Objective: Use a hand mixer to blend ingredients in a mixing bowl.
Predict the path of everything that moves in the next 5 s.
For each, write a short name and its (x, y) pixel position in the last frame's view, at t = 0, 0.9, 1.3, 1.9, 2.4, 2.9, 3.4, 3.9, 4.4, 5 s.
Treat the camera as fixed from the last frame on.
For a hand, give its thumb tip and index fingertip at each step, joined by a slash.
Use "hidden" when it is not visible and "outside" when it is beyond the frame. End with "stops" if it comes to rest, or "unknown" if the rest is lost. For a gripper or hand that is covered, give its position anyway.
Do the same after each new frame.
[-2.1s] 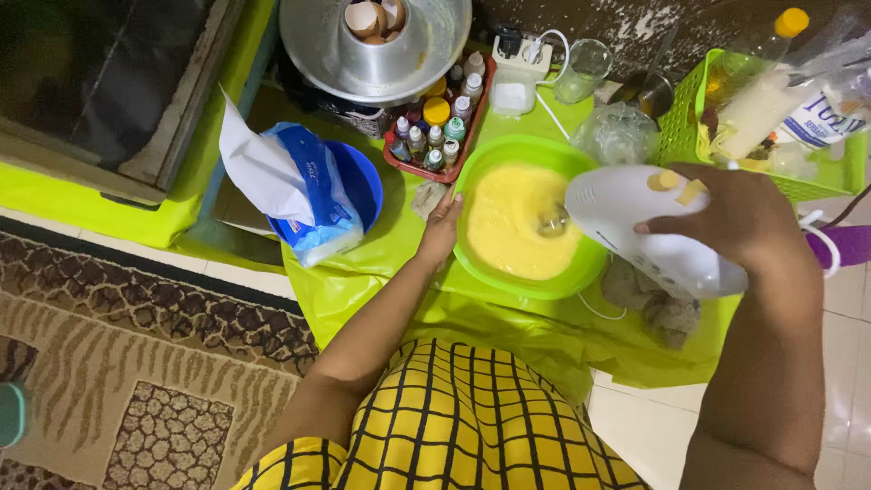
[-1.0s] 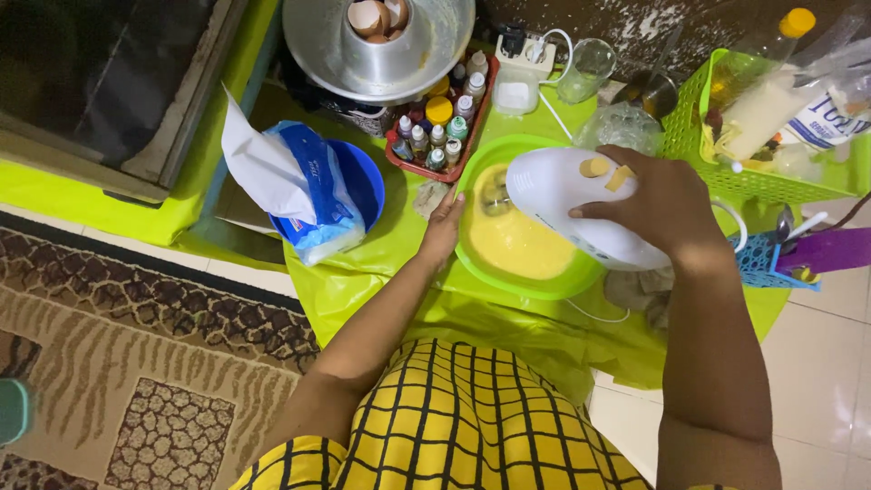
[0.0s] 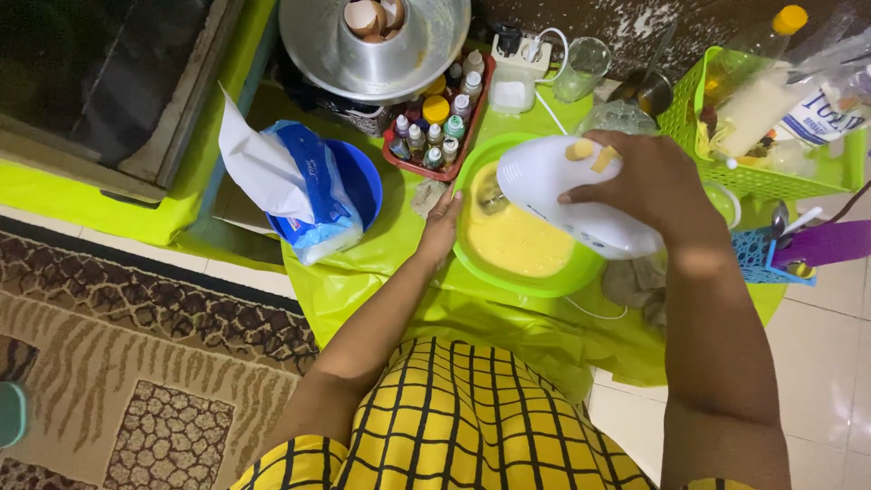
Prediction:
white electric hand mixer: (574, 192) (559, 195) (554, 215) (603, 242) (637, 249) (607, 242) (568, 225) (561, 191) (595, 182) (644, 212)
right hand: (571, 205)/(590, 139) (556, 214)/(566, 153) (559, 238)/(560, 171) (610, 261)/(607, 192) (644, 276)/(645, 204) (619, 271)/(622, 197) (573, 250)/(574, 179) (563, 209)/(568, 141) (594, 194)/(609, 128) (644, 221)/(663, 156)

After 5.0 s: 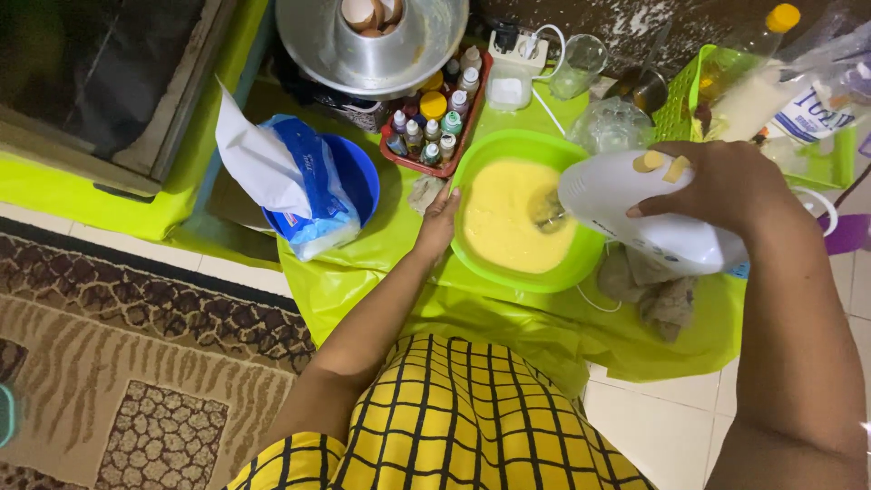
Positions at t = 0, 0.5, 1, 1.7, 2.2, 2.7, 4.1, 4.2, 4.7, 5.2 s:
white electric hand mixer: (642, 208) (635, 233) (603, 241) (562, 218) (566, 194) (601, 186) (613, 244) (604, 244) (568, 232) (560, 221)
right hand: (643, 218)/(661, 153) (646, 264)/(650, 190) (615, 274)/(613, 198) (567, 241)/(569, 175) (566, 211)/(572, 149) (597, 199)/(614, 133) (629, 281)/(630, 202) (621, 280)/(624, 199) (583, 264)/(583, 190) (571, 251)/(574, 180)

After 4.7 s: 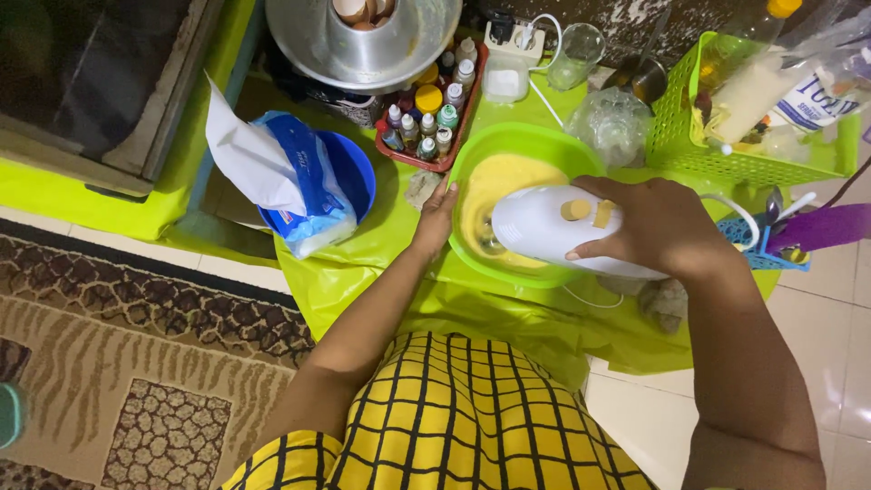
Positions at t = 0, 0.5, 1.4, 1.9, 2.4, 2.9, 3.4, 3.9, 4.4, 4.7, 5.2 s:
white electric hand mixer: (568, 229) (559, 217) (630, 236) (629, 235) (590, 225) (572, 218) (636, 233) (611, 230) (577, 218) (628, 228) (592, 209)
right hand: (583, 261)/(583, 185) (570, 248)/(574, 175) (646, 269)/(651, 195) (645, 267)/(651, 191) (600, 256)/(608, 181) (580, 246)/(587, 174) (651, 259)/(664, 187) (626, 257)/(633, 187) (586, 243)/(593, 172) (642, 253)/(651, 179) (597, 232)/(607, 158)

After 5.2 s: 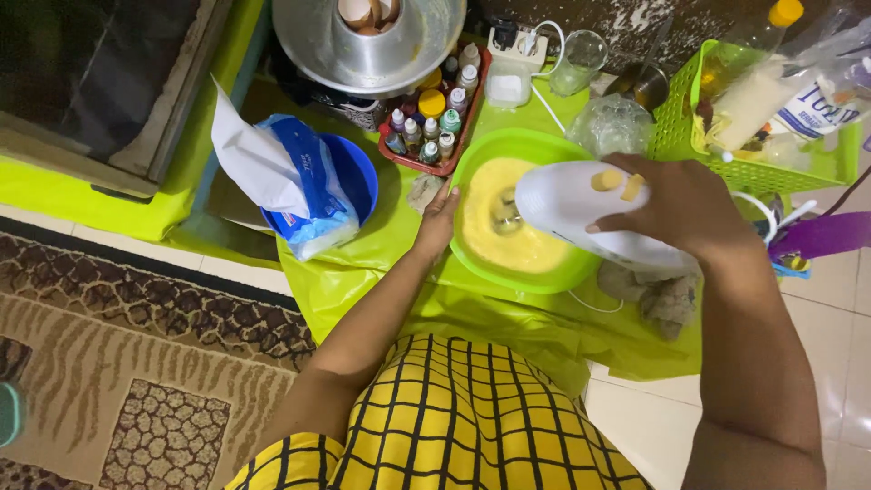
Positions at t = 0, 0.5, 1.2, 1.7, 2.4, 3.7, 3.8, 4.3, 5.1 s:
white electric hand mixer: (596, 212) (576, 187) (621, 191) (633, 240) (562, 220) (583, 231) (604, 235) (647, 233) (576, 186)
right hand: (601, 236)/(611, 162) (581, 206)/(586, 137) (619, 206)/(640, 138) (643, 266)/(653, 189) (562, 244)/(570, 177) (609, 270)/(602, 190) (631, 274)/(625, 194) (658, 261)/(664, 193) (580, 210)/(589, 139)

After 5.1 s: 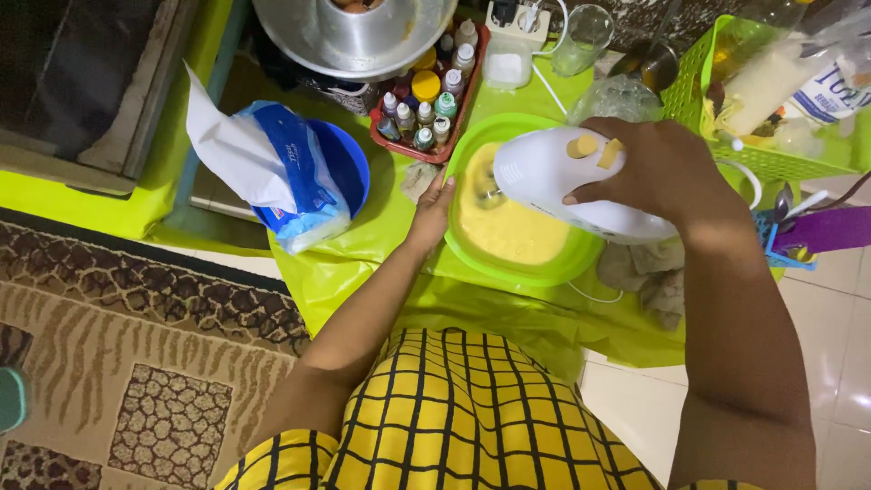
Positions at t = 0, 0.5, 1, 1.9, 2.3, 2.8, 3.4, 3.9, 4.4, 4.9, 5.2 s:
white electric hand mixer: (574, 180) (583, 213) (645, 208) (574, 175) (563, 202) (623, 271) (605, 279) (618, 280) (635, 268) (630, 263) (618, 274)
green plastic mixing bowl: (524, 199) (524, 199) (524, 199) (524, 199) (524, 199) (528, 201) (526, 203) (514, 204) stops
left hand: (452, 184)/(454, 165) (453, 182)/(456, 165) (452, 183)/(451, 167) (453, 183)/(452, 167) (453, 183)/(453, 168) (453, 191)/(451, 168) (453, 201)/(448, 175) (441, 212)/(437, 171) (436, 204)/(434, 159) stops
right hand: (579, 205)/(589, 129) (605, 251)/(599, 168) (658, 235)/(671, 161) (581, 200)/(591, 122) (577, 234)/(579, 156) (633, 303)/(672, 249) (612, 311)/(641, 280) (643, 327)/(664, 285) (661, 315)/(675, 272) (658, 310)/(667, 263) (648, 322)/(658, 276)

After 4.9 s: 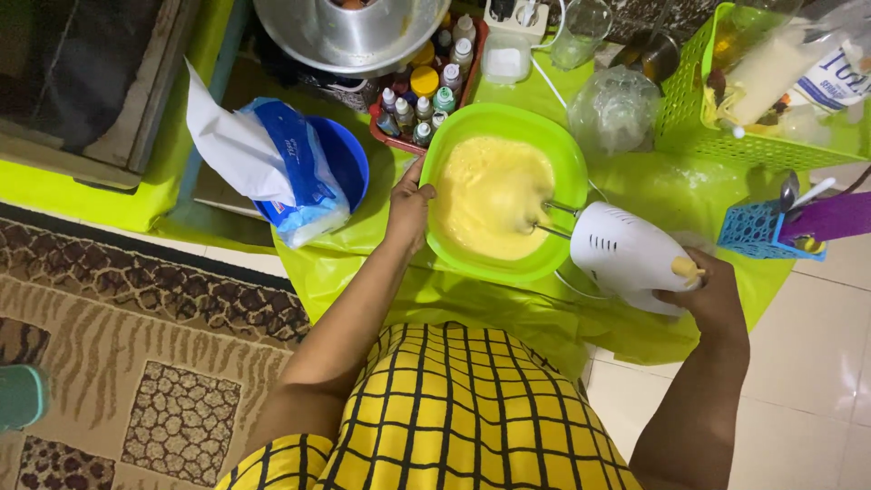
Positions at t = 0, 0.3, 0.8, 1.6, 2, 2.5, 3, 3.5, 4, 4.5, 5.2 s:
white electric hand mixer: (630, 255) (617, 266) (608, 266) (606, 250) (605, 226) (631, 194) (610, 221) (563, 231) (596, 216) (568, 242) (633, 279)
green plastic mixing bowl: (504, 193) (505, 192) (501, 191) (503, 185) (497, 154) (516, 120) (512, 140) (477, 135) (503, 146) (519, 186) (514, 187)
left hand: (432, 196)/(431, 153) (433, 196)/(432, 152) (433, 197)/(431, 153) (431, 195)/(432, 150) (422, 177)/(424, 135) (449, 157)/(450, 115) (441, 162)/(446, 125) (397, 150)/(408, 111) (425, 166)/(434, 127) (445, 195)/(450, 158) (443, 195)/(446, 156)
right hand: (659, 302)/(668, 254) (648, 313)/(658, 267) (630, 313)/(652, 276) (628, 299)/(649, 265) (630, 273)/(649, 219) (663, 237)/(682, 192) (636, 267)/(656, 226) (592, 283)/(611, 239) (627, 267)/(648, 223) (601, 285)/(612, 241) (669, 328)/(683, 289)

